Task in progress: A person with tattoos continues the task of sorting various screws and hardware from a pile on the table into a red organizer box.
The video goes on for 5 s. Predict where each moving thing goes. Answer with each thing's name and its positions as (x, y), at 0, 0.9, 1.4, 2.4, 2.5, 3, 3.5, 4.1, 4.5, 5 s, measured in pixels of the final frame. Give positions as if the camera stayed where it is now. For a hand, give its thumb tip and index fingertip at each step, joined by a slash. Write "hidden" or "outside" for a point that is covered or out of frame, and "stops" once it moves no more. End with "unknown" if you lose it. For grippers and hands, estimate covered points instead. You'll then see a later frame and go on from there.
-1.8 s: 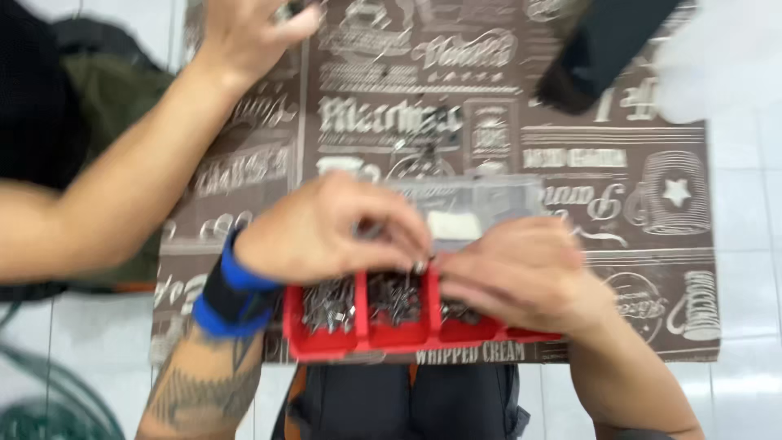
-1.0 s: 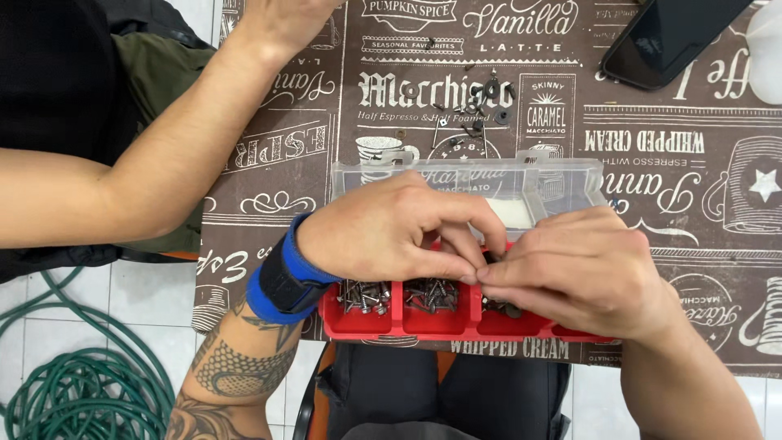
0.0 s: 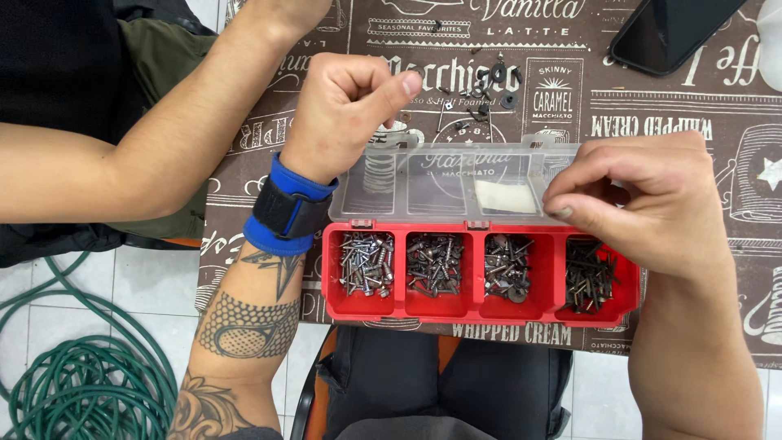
small dark metal screw: hidden hidden hidden hidden hidden hidden (506, 59) (493, 91) (482, 118) (465, 165)
left hand: (419, 82)/(385, 130) (399, 60)/(345, 99) (400, 66)/(349, 105) (407, 76)/(356, 109) (407, 77)/(356, 109) (409, 78)/(356, 109) (411, 80)/(359, 110) (413, 82)/(362, 113) (444, 131)/(427, 148) (465, 179)/(470, 168)
right hand: (544, 203)/(555, 210) (531, 88)/(520, 62) (505, 94)/(481, 67) (512, 90)/(493, 73) (514, 89)/(495, 75) (522, 68)/(497, 58) (535, 62)/(513, 59) (539, 82)/(534, 77) (509, 121)/(504, 125) (471, 174)/(472, 164)

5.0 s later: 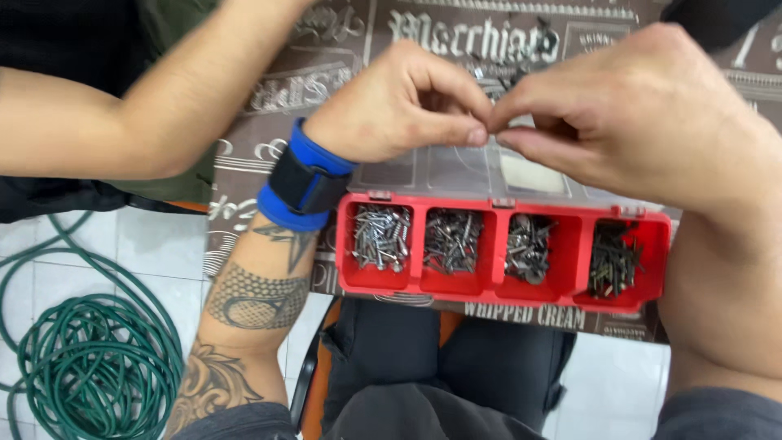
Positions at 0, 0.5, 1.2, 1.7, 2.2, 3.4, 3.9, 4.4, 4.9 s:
dark screw with washer: hidden hidden hidden hidden hidden hidden (563, 113) (597, 94) (601, 109)
left hand: (491, 148)/(496, 136) (476, 105)/(459, 111) (442, 32)/(387, 68) (453, 39)/(399, 74) (451, 40)/(394, 74) (460, 56)/(408, 92) (481, 88)/(460, 109) (451, 46)/(431, 78) (458, 45)/(442, 74)
right hand: (498, 142)/(499, 131) (548, 169)/(556, 183) (573, 255)/(610, 244) (567, 30)/(549, 16) (559, 33)/(559, 20) (570, 35)/(558, 19) (557, 119)/(528, 115) (592, 109)/(597, 98) (595, 135)/(605, 106)

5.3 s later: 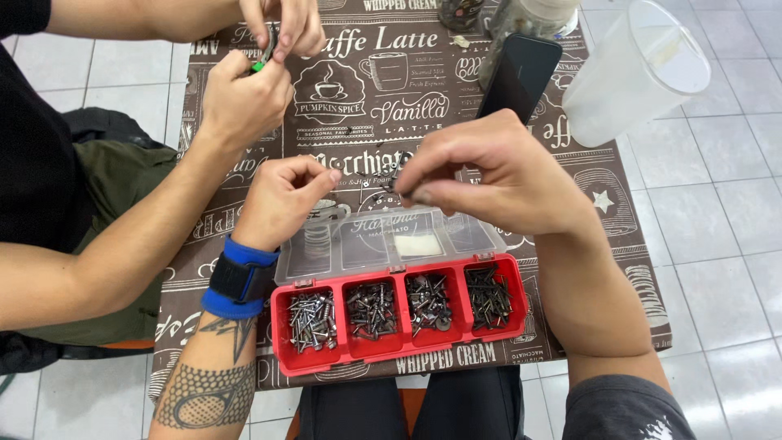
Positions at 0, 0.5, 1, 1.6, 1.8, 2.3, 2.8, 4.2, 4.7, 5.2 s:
dark screw with washer: (406, 197) (368, 216) (372, 212) (369, 208) (376, 203) (373, 200) (406, 199) (437, 404) (428, 409) (418, 416)
left hand: (339, 179)/(331, 198) (375, 238)/(375, 234) (369, 227)/(367, 225) (370, 222)/(371, 214) (370, 213)/(376, 207) (369, 212)/(371, 208) (367, 218)/(371, 218) outside/(417, 429) (349, 397)/(378, 373) (417, 428)/(411, 425)
right hand: (411, 194)/(399, 196) (374, 225)/(369, 216) (378, 223)/(382, 211) (381, 217)/(389, 214) (390, 212)/(401, 213) (385, 208)/(394, 210) (438, 202)/(427, 195) (456, 386)/(451, 374) (408, 332)/(404, 321) (497, 402)/(500, 384)

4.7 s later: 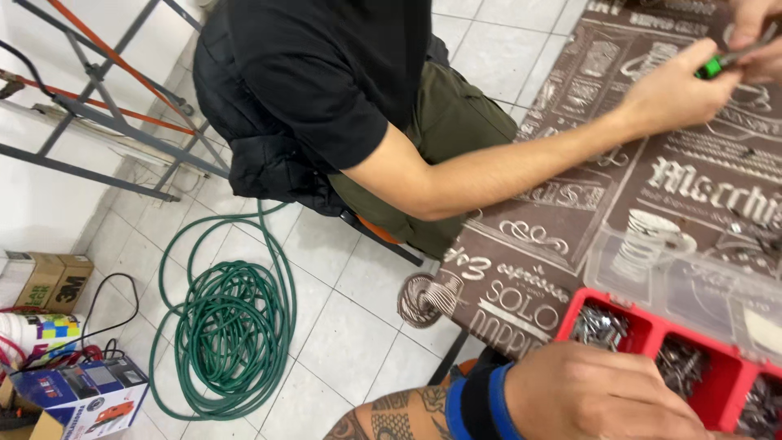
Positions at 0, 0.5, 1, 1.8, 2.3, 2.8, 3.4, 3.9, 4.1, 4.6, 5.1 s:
dark screw with washer: hidden hidden hidden hidden hidden outside outside (781, 246) (768, 245) (756, 260) outside
left hand: (651, 438)/(687, 436) outside outside outside/(686, 206) (752, 171)/(661, 190) (737, 199)/(675, 216) (734, 195)/(669, 219) (772, 259)/(764, 260) (753, 256)/(755, 255) (755, 265)/(749, 260) (753, 208)/(702, 223)
right hand: (660, 392)/(661, 377) outside outside (765, 243)/outside (749, 251)/(754, 244) outside outside outside/(779, 267) outside (768, 272)/(774, 267) outside

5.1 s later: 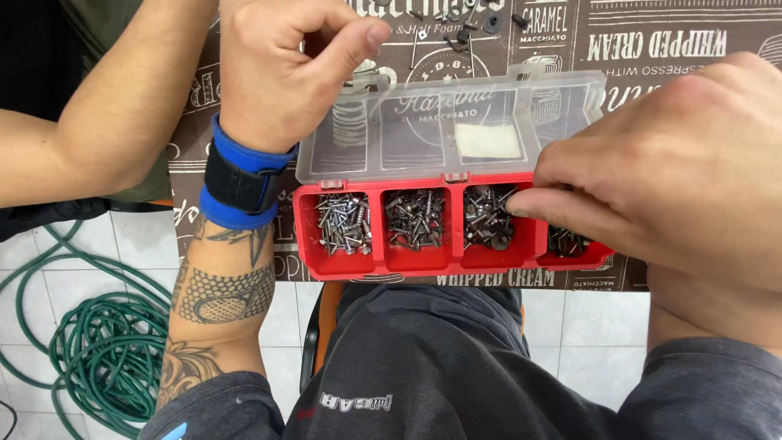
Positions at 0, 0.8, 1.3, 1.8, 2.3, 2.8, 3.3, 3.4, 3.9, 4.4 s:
long thin nail: (414, 54) (414, 54) (414, 54) (414, 54) (407, 35) (399, 13) (397, 28) (396, 28) (376, 30) hidden
left hand: (386, 22)/(363, 62) (379, 14)/(357, 47) (371, 49)/(364, 41) (370, 39)/(369, 39) (409, 69)/(429, 61) (382, 30)/(388, 25) (386, 42)/(372, 43) (377, 33)/(374, 34) (355, 31)/(351, 32) (364, 53)/(365, 52)
right hand: (517, 199)/(578, 192) (469, 45)/(463, 32) (486, 38)/(486, 22) (481, 25)/(506, 28) (476, 49)/(459, 33) (487, 33)/(509, 31) (499, 19)/(514, 15) (496, 21)/(516, 19) (503, 15)/(525, 15) outside

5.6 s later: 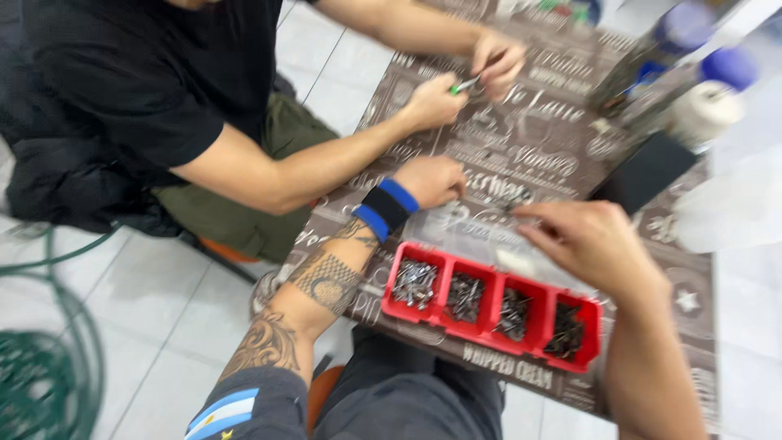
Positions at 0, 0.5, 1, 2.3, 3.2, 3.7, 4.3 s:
left hand: (456, 201)/(459, 203) (447, 210)/(451, 208) (452, 211)/(453, 208) (433, 186)/(434, 183) (439, 202)/(451, 211) (444, 205)/(455, 208) (448, 208)/(455, 209)
right hand: (520, 237)/(518, 222) (523, 248)/(518, 236) (526, 239)/(521, 234) (458, 211)/(455, 204) (489, 215)/(477, 211) (483, 219)/(481, 215) (476, 219)/(476, 216)

